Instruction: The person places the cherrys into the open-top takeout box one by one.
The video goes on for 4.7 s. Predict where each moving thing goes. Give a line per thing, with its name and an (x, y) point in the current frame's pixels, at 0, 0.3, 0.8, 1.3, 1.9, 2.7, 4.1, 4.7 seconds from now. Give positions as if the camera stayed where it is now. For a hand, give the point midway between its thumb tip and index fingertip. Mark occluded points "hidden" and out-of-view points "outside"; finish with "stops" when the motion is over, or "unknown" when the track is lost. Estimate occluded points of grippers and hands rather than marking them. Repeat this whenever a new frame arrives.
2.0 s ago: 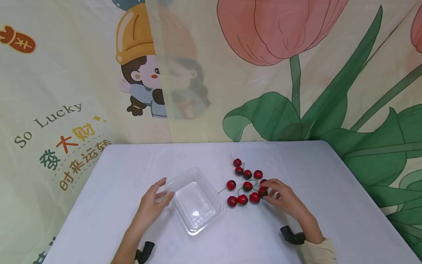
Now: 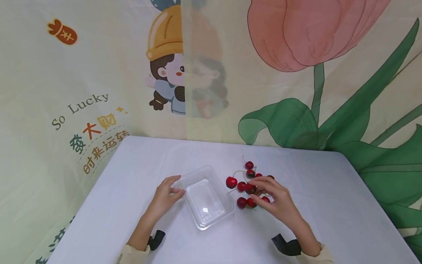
pair of red cherries joined by stems: (241, 186) (218, 192) (203, 203) stops
pair of red cherries joined by stems: (258, 202) (258, 202) (258, 202) (258, 202) (258, 202) (258, 200) (228, 187) (206, 200)
right hand: (249, 193) (225, 198) (205, 209) (201, 215) (222, 198) (262, 202) (235, 187) (210, 198)

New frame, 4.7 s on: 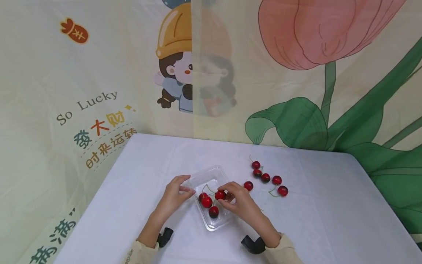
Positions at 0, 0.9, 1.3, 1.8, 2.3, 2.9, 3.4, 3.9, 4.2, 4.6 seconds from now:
single red cherry: (249, 201) (249, 201) (249, 201) (249, 201) (250, 201) (251, 187) (226, 192) (213, 212) (212, 215) (212, 216)
right hand: (217, 197) (215, 201) (223, 195) (248, 193) (246, 203) (248, 189) (222, 196) (208, 217) (207, 218) (207, 221)

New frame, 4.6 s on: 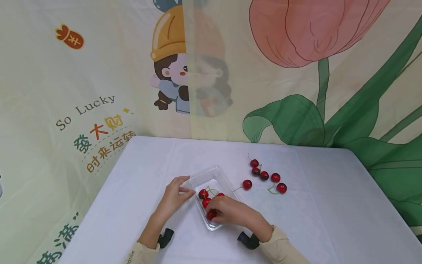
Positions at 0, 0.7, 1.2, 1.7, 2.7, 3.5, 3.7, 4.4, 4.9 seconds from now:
single red cherry: (247, 185) (247, 185) (247, 185) (248, 184) (236, 176) (214, 196) stops
right hand: (207, 221) (212, 216) (238, 189) (244, 187) (233, 180) (211, 199) (210, 198) (214, 197) (248, 183)

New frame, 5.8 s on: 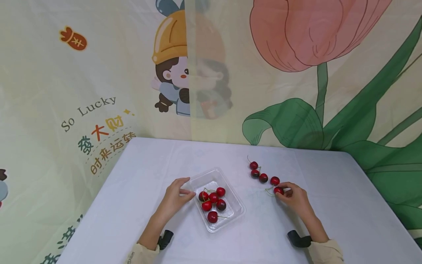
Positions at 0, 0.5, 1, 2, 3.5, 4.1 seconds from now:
pair of red cherries joined by stems: (277, 186) (277, 185) (271, 181) (219, 182) (211, 188) (211, 188)
right hand: (277, 192) (279, 190) (274, 183) (220, 183) (216, 189) (257, 176)

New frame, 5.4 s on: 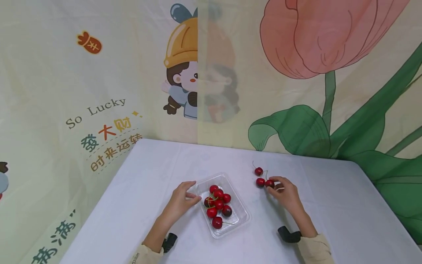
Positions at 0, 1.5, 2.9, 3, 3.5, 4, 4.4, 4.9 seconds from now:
pair of red cherries joined by stems: (265, 183) (242, 201) (226, 219) (229, 220) stops
right hand: (268, 185) (246, 205) (226, 222) (226, 222) (228, 215) (253, 176) (259, 170) (259, 170)

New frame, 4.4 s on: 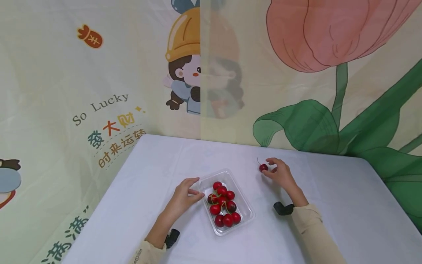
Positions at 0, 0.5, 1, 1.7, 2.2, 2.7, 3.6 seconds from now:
single red cherry: (263, 168) (263, 167) (262, 166) (242, 166) (223, 175) (212, 185) (210, 189)
right hand: (264, 167) (263, 167) (262, 166) (240, 168) (220, 178) (209, 188) (207, 192)

